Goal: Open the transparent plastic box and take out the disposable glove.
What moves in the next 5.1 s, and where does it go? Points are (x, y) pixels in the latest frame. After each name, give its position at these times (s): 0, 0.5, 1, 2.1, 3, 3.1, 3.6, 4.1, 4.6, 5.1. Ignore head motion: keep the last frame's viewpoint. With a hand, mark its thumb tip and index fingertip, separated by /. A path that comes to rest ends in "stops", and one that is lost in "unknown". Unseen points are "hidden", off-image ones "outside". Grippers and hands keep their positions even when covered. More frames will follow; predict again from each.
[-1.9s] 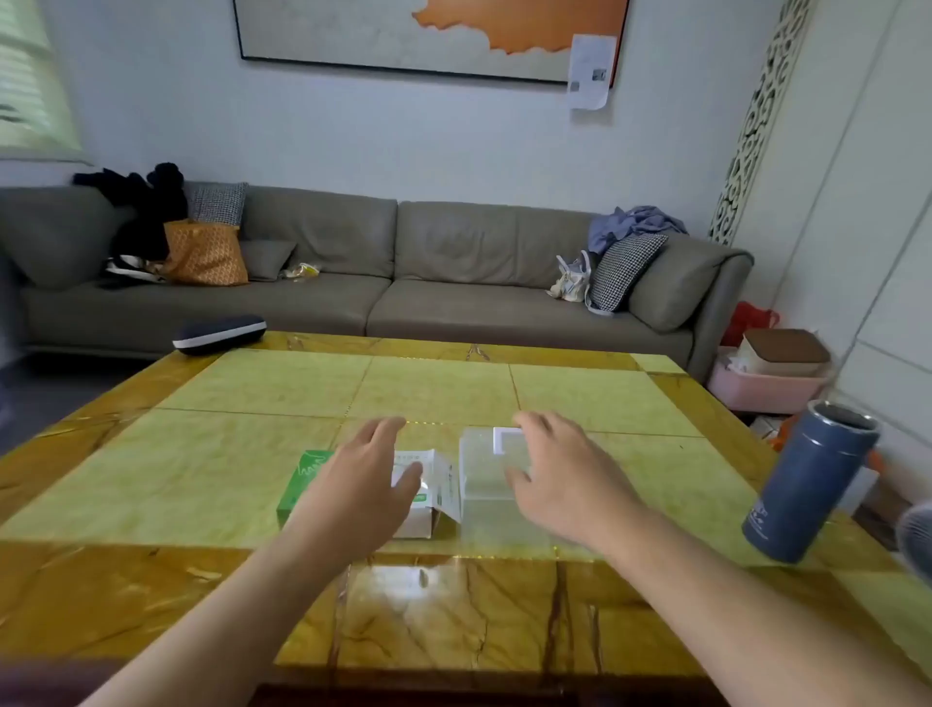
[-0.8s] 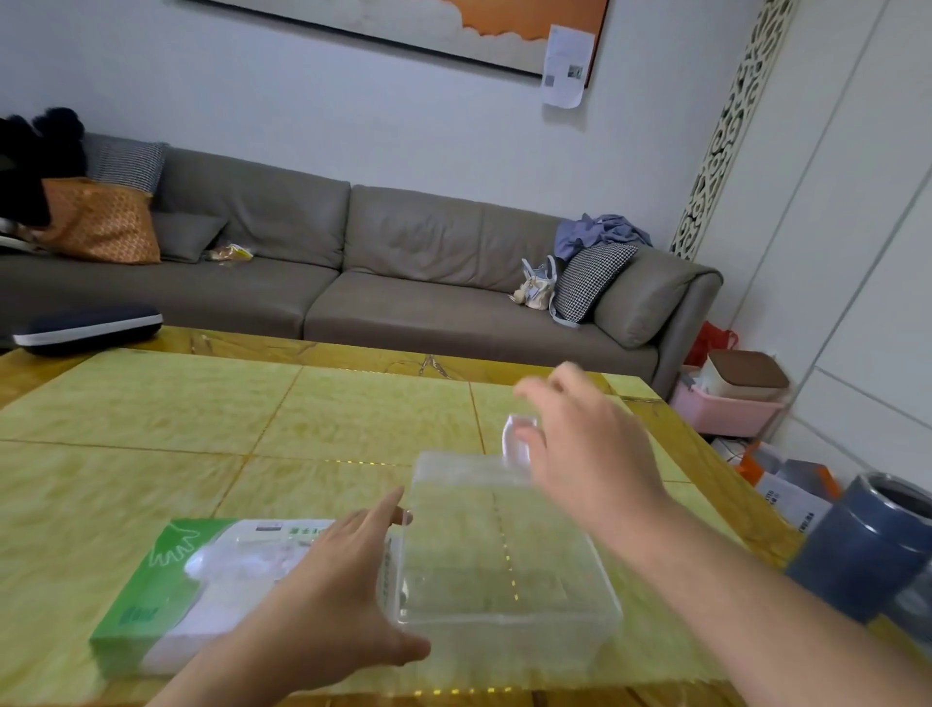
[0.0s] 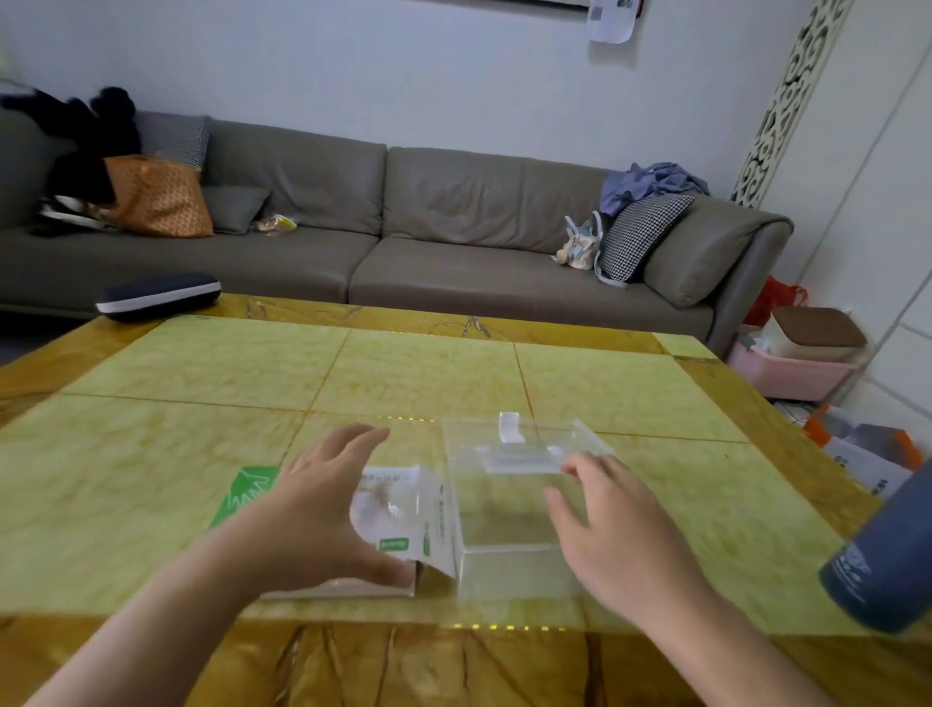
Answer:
clear disposable glove: (374, 503) (374, 503) (323, 498) (328, 502) (349, 486) (343, 477) (339, 423) (369, 473) (406, 515) (498, 451)
left hand: (423, 588)/(391, 416) (353, 590)/(328, 452) (318, 564)/(301, 453) (314, 573)/(309, 479) (315, 576)/(307, 479) (315, 577)/(305, 472) (314, 571)/(305, 461) (244, 348)/(350, 421) (361, 438)/(377, 445) (385, 375)/(390, 354)
right hand: (550, 481)/(557, 449) (466, 480)/(456, 472) (329, 494)/(308, 503) (314, 472)/(317, 492) (320, 449)/(324, 468) (312, 439)/(316, 446) (349, 340)/(331, 366) (386, 385)/(363, 418) (457, 438)/(465, 411) (590, 405)/(597, 418)

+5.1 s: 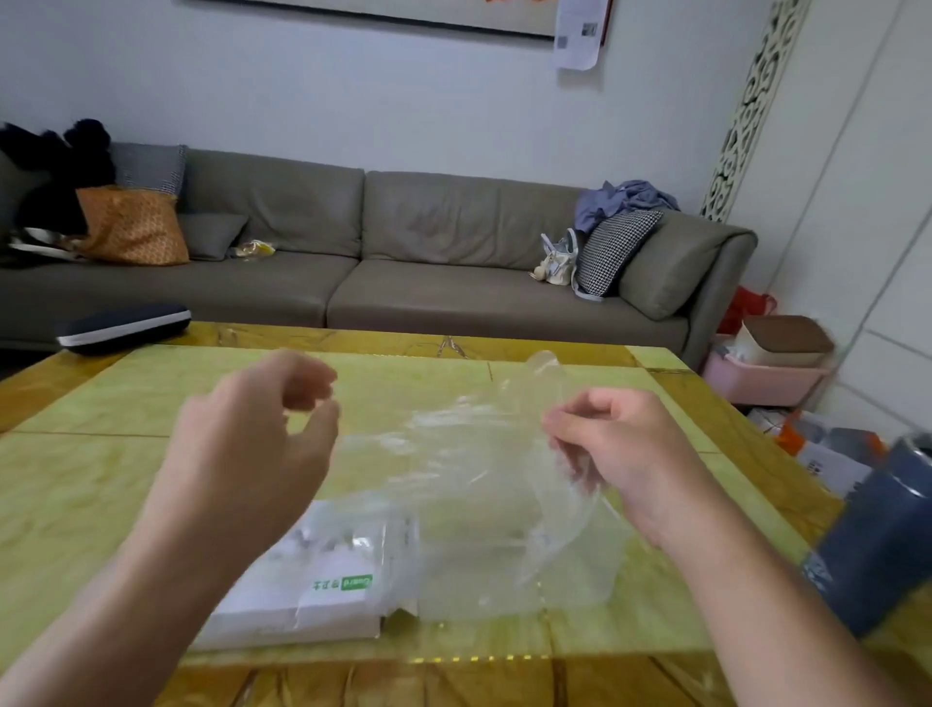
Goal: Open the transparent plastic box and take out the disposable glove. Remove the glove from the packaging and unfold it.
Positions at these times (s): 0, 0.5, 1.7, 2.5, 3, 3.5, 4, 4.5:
clear disposable glove: (466, 474) (532, 542) (515, 595) (519, 596) (555, 586) stops
clear disposable glove: hidden (292, 538) (292, 538) (292, 538) (292, 538) (292, 538) (274, 531) (265, 518)
left hand: (334, 404)/(339, 383) (524, 538)/(508, 539) (510, 563)/(533, 594) (480, 530)/(537, 526) (276, 511)/(294, 493) (268, 507)/(271, 520) (280, 543)/(272, 541) (279, 538)/(260, 540)
right hand: (547, 425)/(554, 438) (582, 493)/(605, 504) (558, 559)/(563, 573) (562, 535)/(536, 544) (440, 495)/(406, 472) (297, 574)/(292, 519) (306, 497)/(308, 529) (233, 498)/(272, 511)

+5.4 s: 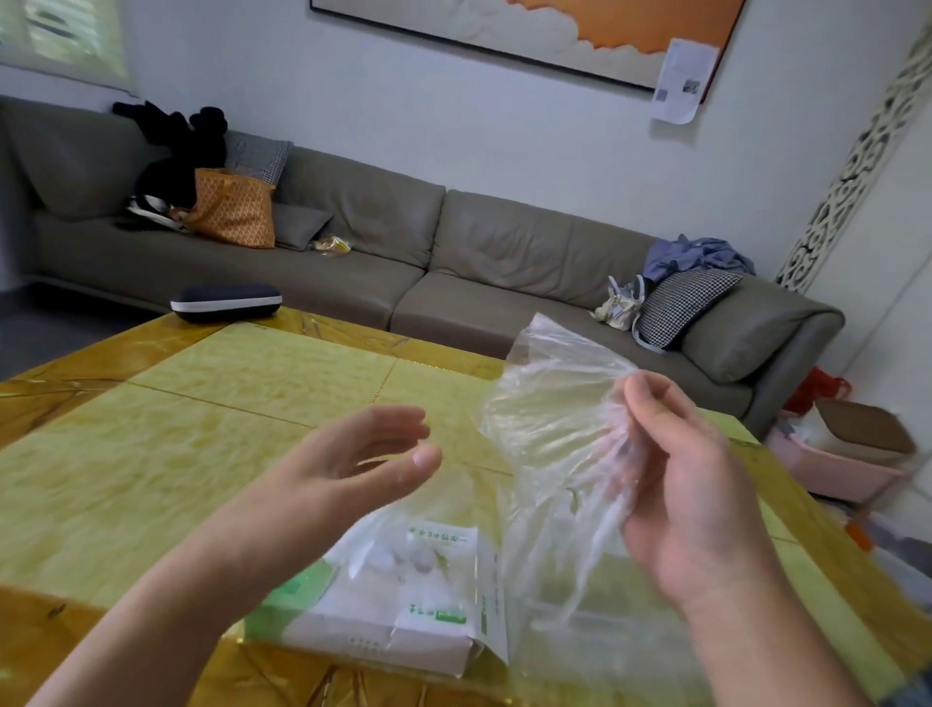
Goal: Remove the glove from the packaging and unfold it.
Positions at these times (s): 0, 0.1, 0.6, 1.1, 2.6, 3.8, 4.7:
clear disposable glove: (561, 445) (579, 445) (562, 547) (603, 593) (654, 637) (616, 669) (619, 668)
left hand: (445, 465)/(439, 410) (487, 423)/(474, 411) (501, 442)/(507, 473) (533, 494)/(539, 508) (612, 617)/(585, 625) (602, 636)/(595, 609) (550, 577)/(556, 601)
right hand: (619, 387)/(626, 401) (635, 394)/(636, 405) (615, 469)/(599, 478) (638, 494)/(631, 505) (710, 591)/(713, 548) (631, 640)/(622, 613) (635, 558)/(606, 553)

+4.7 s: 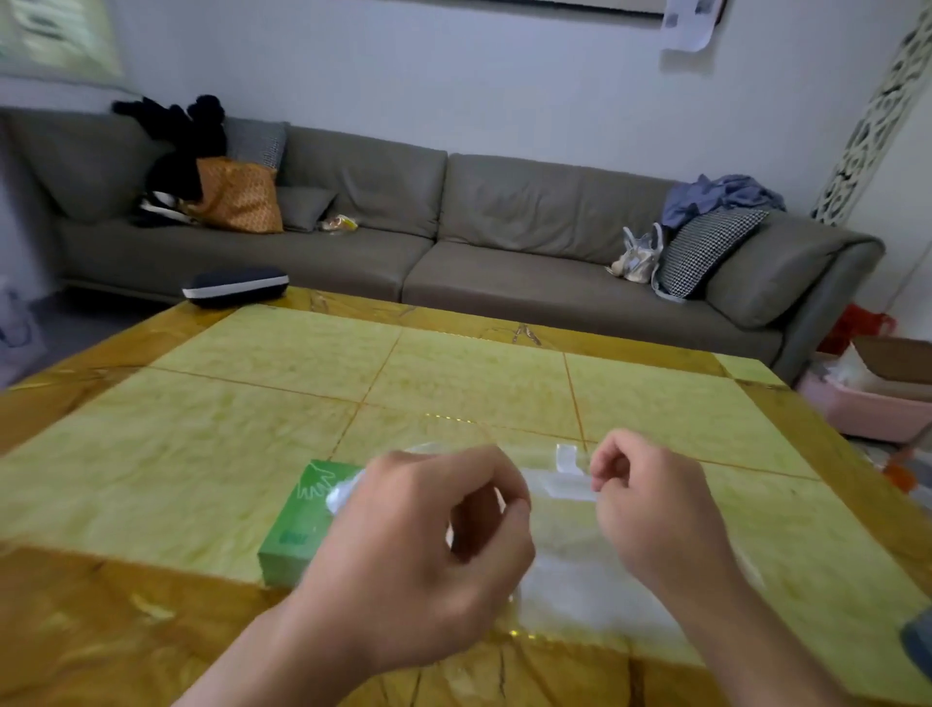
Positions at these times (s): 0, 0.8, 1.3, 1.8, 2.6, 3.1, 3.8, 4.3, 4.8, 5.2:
clear disposable glove: (349, 493) (414, 446) (449, 497) (472, 448) (597, 489) (664, 547) (620, 601) (638, 605) (637, 592) (637, 592)
left hand: (519, 507)/(522, 528) (343, 529)/(360, 487) (461, 420)/(470, 447) (430, 406)/(442, 411) (660, 534)/(636, 505) (621, 563)/(640, 560) (577, 587)/(615, 549) (605, 581)/(616, 558) (599, 519)/(640, 529) (421, 446)/(448, 446)
right hand: (629, 496)/(599, 492) (426, 372)/(410, 387) (515, 395)/(507, 397) (580, 440)/(584, 440) (674, 483)/(674, 502) (757, 540)/(756, 532) (639, 563)/(643, 572) (657, 594)/(642, 572) (675, 539)/(644, 547) (643, 484)/(609, 483)

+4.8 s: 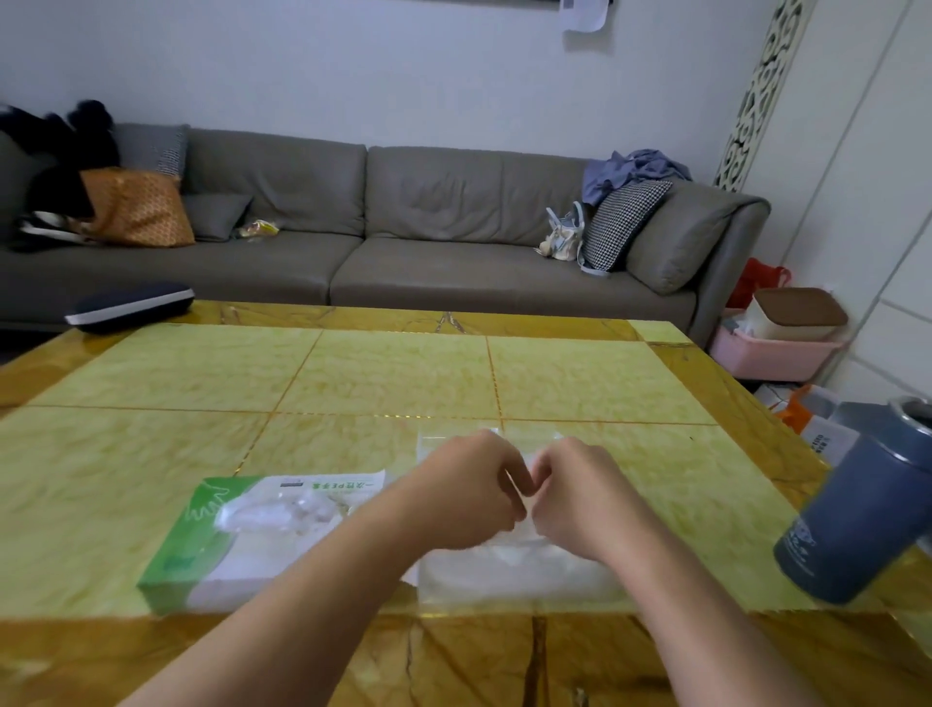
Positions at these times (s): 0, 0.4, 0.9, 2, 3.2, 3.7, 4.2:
clear disposable glove: (280, 510) (280, 510) (280, 510) (269, 482) (371, 482) (400, 484) (412, 443)
left hand: (488, 492)/(529, 495) (303, 447)/(329, 443) (283, 508)/(286, 476) (277, 505)/(282, 493) (341, 411)/(353, 420) (310, 385)/(335, 412) (350, 438)/(354, 443)
right hand: (564, 500)/(538, 512) (527, 452)/(494, 456) (338, 477)/(313, 463) (314, 422)/(315, 443) (496, 369)/(491, 366) (497, 406)/(491, 414) (519, 402)/(511, 409)

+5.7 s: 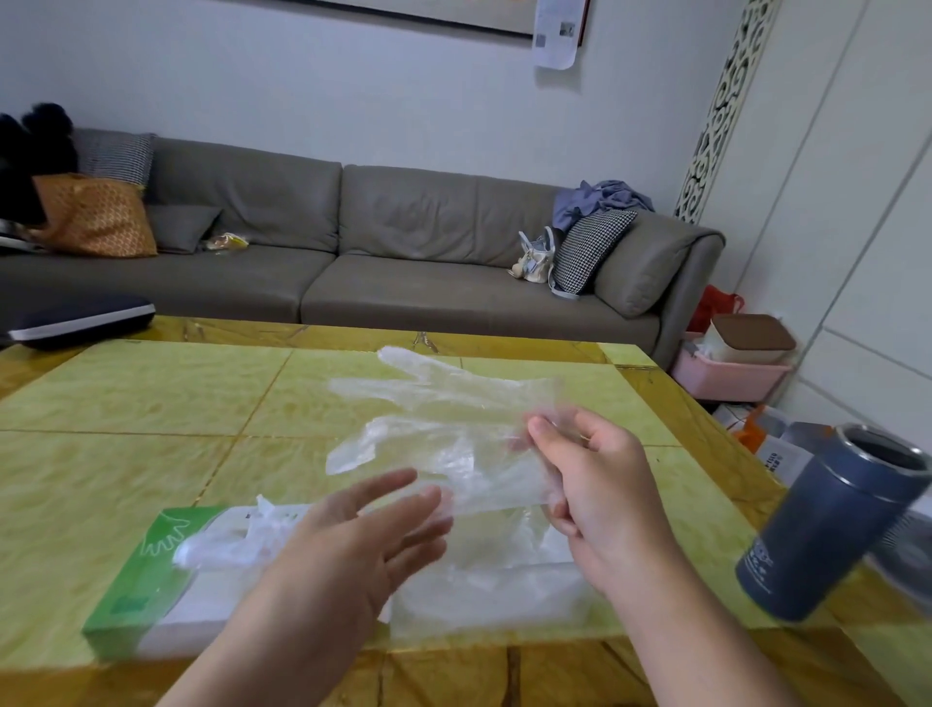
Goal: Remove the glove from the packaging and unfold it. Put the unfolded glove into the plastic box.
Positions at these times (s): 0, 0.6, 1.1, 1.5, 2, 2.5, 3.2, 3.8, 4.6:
clear disposable glove: (451, 434) (521, 488) (572, 556) (549, 579) (528, 599) (506, 591) (367, 590) stops
clear disposable glove: (240, 539) (240, 539) (240, 539) (240, 539) (240, 539) (240, 539) (240, 539) (281, 515) (357, 497)
left hand: (450, 501)/(425, 480) (386, 462)/(311, 422) (494, 576)/(512, 565) (523, 619)/(511, 576) (500, 597)/(498, 571) (481, 564)/(483, 548) (257, 534)/(258, 519) (265, 533)/(273, 524) (366, 484)/(395, 504)
right hand: (541, 424)/(531, 426) (565, 452)/(556, 456) (566, 502)/(548, 509) (564, 468)/(562, 457) (502, 560)/(503, 561) (515, 559)/(512, 559) (325, 516)/(289, 465) (326, 455)/(307, 489) (415, 408)/(397, 400)

